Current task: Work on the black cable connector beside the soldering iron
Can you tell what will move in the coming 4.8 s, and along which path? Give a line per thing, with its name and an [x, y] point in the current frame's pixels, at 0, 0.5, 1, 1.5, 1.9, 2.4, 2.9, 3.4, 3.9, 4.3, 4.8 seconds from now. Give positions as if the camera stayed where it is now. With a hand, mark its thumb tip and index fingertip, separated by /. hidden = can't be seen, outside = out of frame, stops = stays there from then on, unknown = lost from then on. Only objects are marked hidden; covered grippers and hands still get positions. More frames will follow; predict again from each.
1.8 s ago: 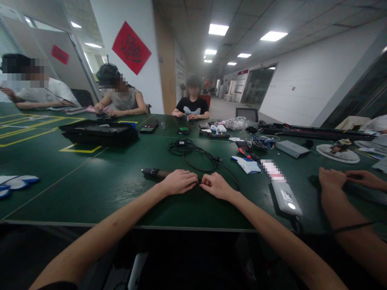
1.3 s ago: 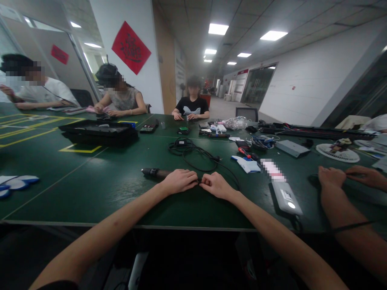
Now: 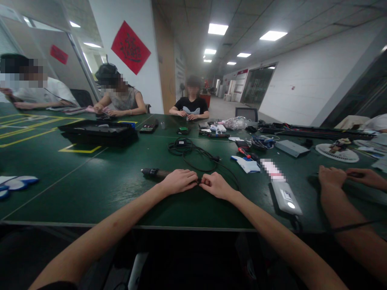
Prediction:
left hand: [196, 185]/[196, 181] [196, 185]/[197, 182] [196, 185]/[196, 181] [196, 185]/[198, 181] [195, 185]/[202, 180] [196, 184]/[198, 183] [194, 184]/[194, 185] [193, 184]/[194, 185] [192, 184]/[194, 185] [195, 185]/[199, 183] [196, 185]/[205, 179]

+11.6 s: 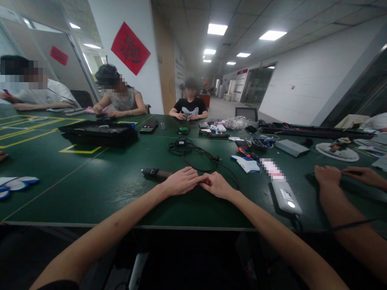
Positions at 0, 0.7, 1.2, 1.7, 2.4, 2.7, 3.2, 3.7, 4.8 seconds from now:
right hand: [201, 184]/[204, 184] [201, 184]/[204, 184] [201, 184]/[204, 184] [201, 184]/[204, 184] [201, 184]/[203, 184] [201, 183]/[203, 183] [201, 183]/[203, 183] [201, 184]/[202, 182] [208, 175]/[206, 172]

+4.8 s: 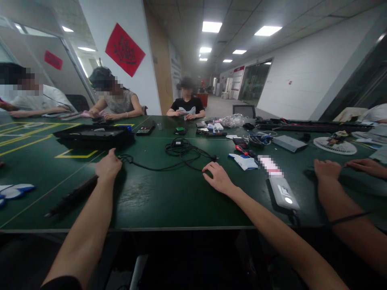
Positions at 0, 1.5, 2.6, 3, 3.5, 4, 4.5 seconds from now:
black corded soldering iron: hidden [103, 177] [168, 170] [163, 173] [163, 172] [164, 173] [167, 174]
small black connector cap: [209, 173] [208, 175] [201, 194] [203, 185] [204, 185] [201, 183] hidden
right hand: [205, 174]/[203, 171] [205, 175]/[203, 174] [196, 200]/[197, 194] [201, 187]/[201, 186] [199, 188]/[200, 187] [197, 184]/[197, 182] [198, 181]/[197, 179]

